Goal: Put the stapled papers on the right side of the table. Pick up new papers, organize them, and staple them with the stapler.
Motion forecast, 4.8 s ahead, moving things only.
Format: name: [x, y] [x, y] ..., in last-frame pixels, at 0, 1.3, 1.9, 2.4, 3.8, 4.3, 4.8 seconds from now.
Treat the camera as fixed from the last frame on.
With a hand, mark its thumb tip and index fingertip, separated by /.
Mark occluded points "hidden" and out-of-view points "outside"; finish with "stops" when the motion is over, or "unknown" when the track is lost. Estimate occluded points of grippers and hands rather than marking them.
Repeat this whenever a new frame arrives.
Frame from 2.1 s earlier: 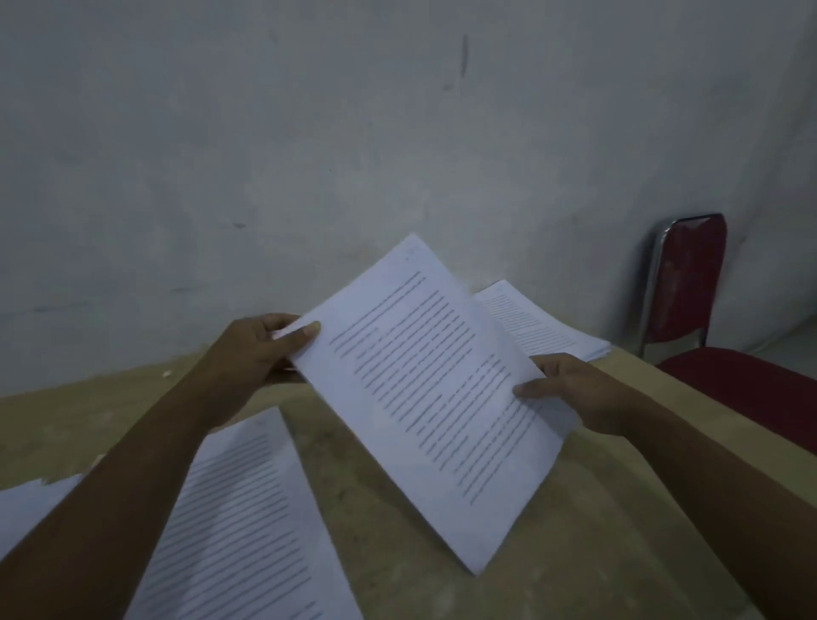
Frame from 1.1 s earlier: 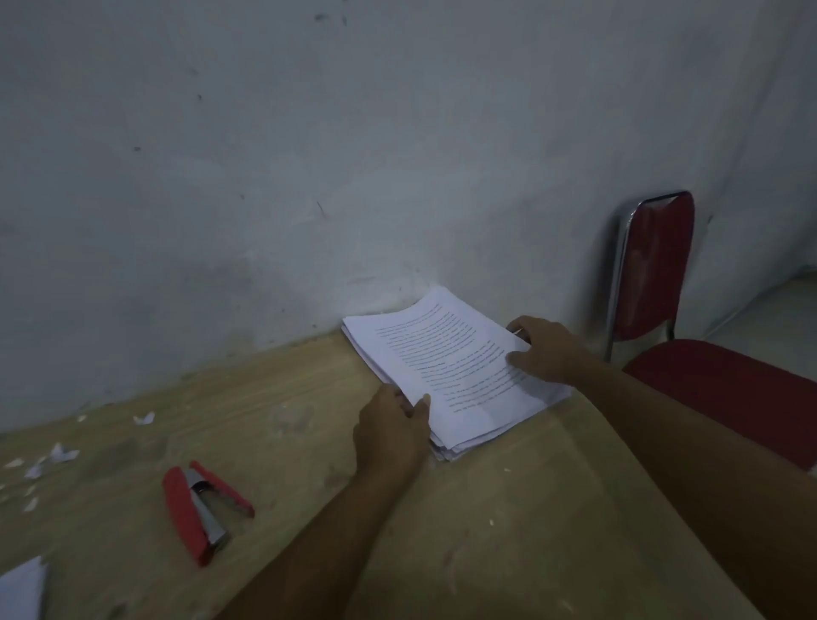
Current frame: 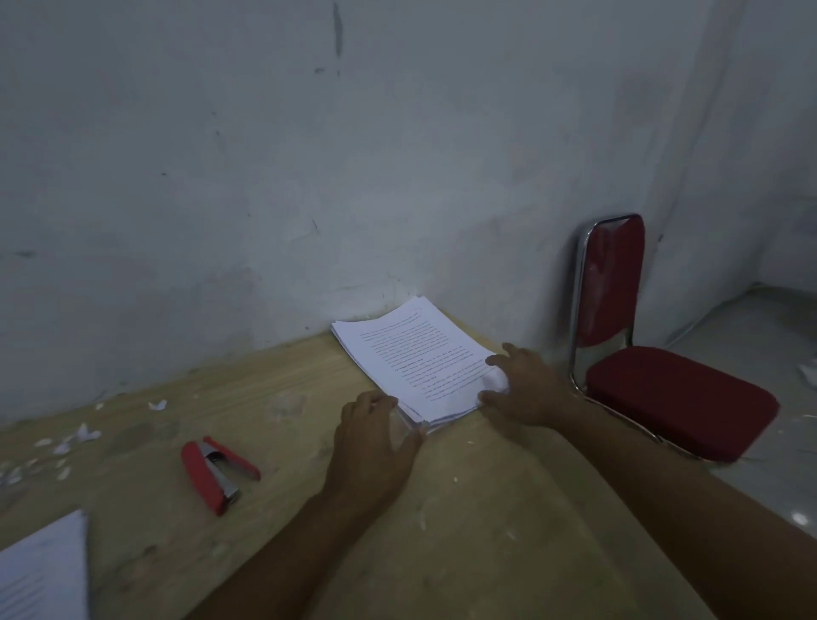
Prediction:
printed paper set: [421, 357] [440, 351] stops
printed paper set: [38, 582] outside [70, 510] [127, 456] outside outside outside
red stapler: [214, 472] [214, 472] [214, 472] [214, 472] [214, 472] [193, 464] [153, 465]
left hand: [427, 419]/[396, 388] outside outside outside outside outside outside
right hand: [475, 392]/[487, 355] outside outside [52, 540]/[68, 467] [128, 607]/[148, 599] [139, 482]/[227, 443] [138, 432]/[154, 484]

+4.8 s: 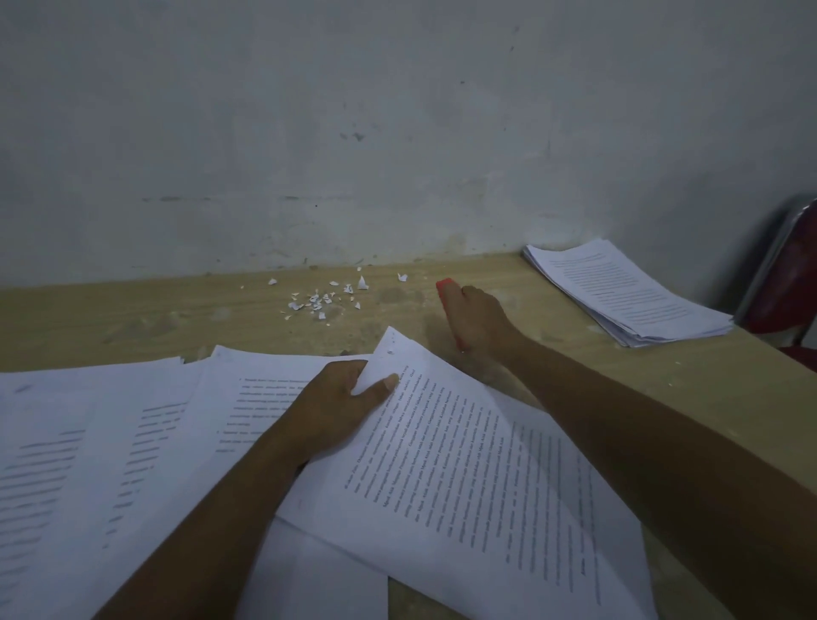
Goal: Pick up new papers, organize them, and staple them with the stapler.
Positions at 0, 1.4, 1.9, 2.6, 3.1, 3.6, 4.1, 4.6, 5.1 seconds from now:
printed paper set: [472, 476] [467, 477] [470, 472] [469, 461] [462, 419] [576, 274] [649, 274] [624, 290] [631, 285]
red stapler: [449, 307] [415, 305] [447, 311] [450, 298] [470, 314] stops
left hand: [394, 370]/[392, 396] [398, 374]/[402, 385] [399, 381]/[396, 362] [403, 375]/[396, 358] [378, 343]/[374, 336] [514, 320]/[508, 323] [631, 314]/[627, 311] [631, 300]/[595, 297] [663, 324]/[600, 301]
right hand: [449, 279]/[452, 319] [423, 268]/[399, 298] [437, 308]/[456, 326] [446, 294]/[443, 322] [543, 386]/[528, 386] [646, 314]/[629, 302] [713, 298]/[700, 294] [677, 298]/[683, 291] [683, 326]/[683, 300]

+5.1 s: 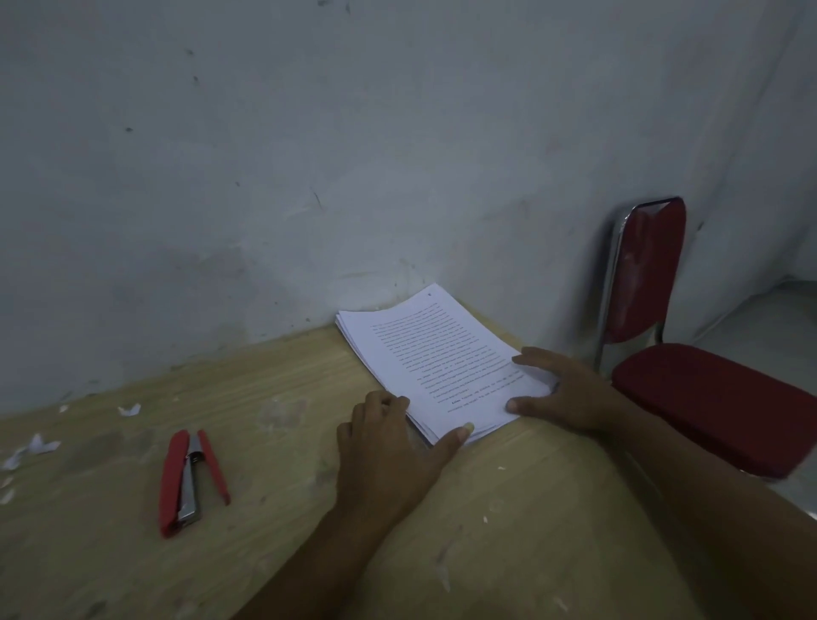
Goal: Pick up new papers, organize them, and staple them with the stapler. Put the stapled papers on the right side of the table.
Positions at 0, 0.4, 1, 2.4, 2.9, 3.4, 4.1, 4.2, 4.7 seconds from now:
paper set with half-printed top page: outside outside outside [120, 513] [136, 340] [181, 384] [265, 450] [298, 477] [342, 577]
left hand: [467, 424]/[407, 388] [426, 436]/[399, 417] outside/[95, 577] unknown
right hand: [505, 406]/[512, 358] [512, 391]/[525, 362] [199, 565]/[234, 517] outside outside outside [98, 602]/[71, 534] outside/[79, 588] outside

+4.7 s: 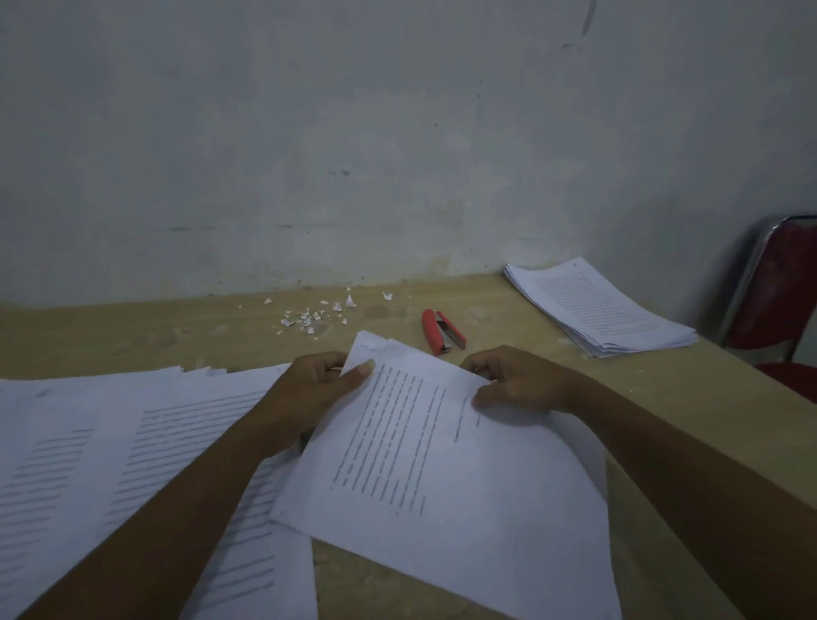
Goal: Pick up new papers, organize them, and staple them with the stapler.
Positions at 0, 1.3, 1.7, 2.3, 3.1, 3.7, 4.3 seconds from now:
paper set with half-printed top page: [457, 473] [429, 471] [428, 472] [425, 471] [424, 471] [434, 468] [433, 466]
red stapler: [440, 331] [428, 312] [395, 331] [371, 331] [368, 322] [427, 317] [441, 330]
left hand: [371, 362]/[378, 369] [353, 356]/[350, 391] [355, 357]/[356, 392] [357, 355]/[359, 392] [362, 352]/[355, 397] [363, 365]/[373, 385] [364, 364]/[370, 374]
right hand: [474, 399]/[452, 386] [425, 299]/[425, 332] [391, 284]/[382, 330] [377, 284]/[364, 340] [383, 285]/[361, 340] [421, 313]/[434, 334] [433, 327]/[441, 326]

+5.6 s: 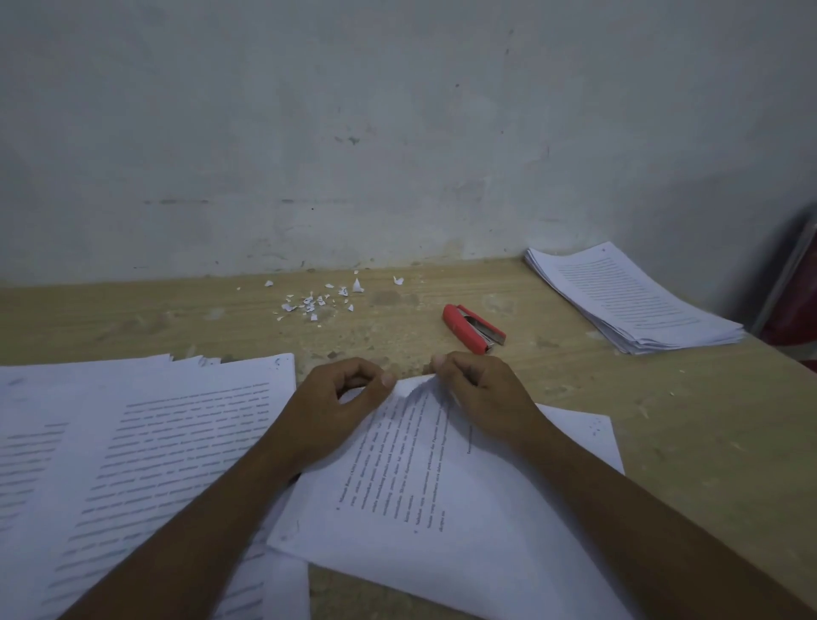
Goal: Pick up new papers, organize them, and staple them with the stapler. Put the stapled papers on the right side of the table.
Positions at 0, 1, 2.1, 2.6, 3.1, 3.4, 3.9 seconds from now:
paper set with half-printed top page: [457, 492] [479, 409] [628, 307] [608, 306] [608, 308] [606, 304] [618, 292]
left hand: [400, 373]/[393, 387] [376, 331]/[374, 343] [613, 310]/[611, 327] [607, 301]/[594, 302] [605, 310]/[602, 312] [600, 309]/[601, 312] [547, 334]/[546, 331]
right hand: [433, 358]/[440, 390] [554, 358]/[553, 366] [719, 305]/[711, 279] [678, 300]/[683, 285] [686, 339]/[677, 300] [680, 334]/[686, 305] [615, 334]/[618, 322]

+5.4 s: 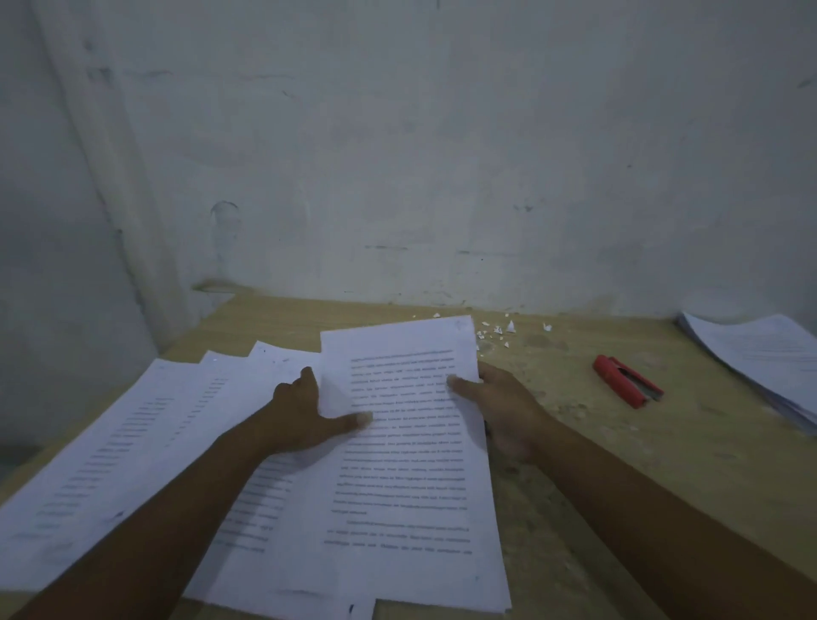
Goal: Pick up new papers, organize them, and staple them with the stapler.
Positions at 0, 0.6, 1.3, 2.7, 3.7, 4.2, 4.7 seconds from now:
printed paper set: [402, 460] [516, 337] [587, 337] [638, 526] [632, 529] stops
red stapler: [625, 381] [625, 381] [625, 381] [625, 381] [597, 355] [562, 369] [546, 368]
left hand: [372, 414]/[309, 368] [463, 302]/[470, 301] [544, 343]/[542, 353] [551, 399]/[562, 403] [545, 397]/[534, 424] [547, 399]/[537, 427] [541, 387]/[536, 405]
right hand: [449, 379]/[440, 371] [597, 276]/[580, 262] [664, 348]/[643, 328] [637, 387]/[641, 404] [597, 342]/[604, 370] [569, 323]/[558, 374] [555, 323]/[534, 380]

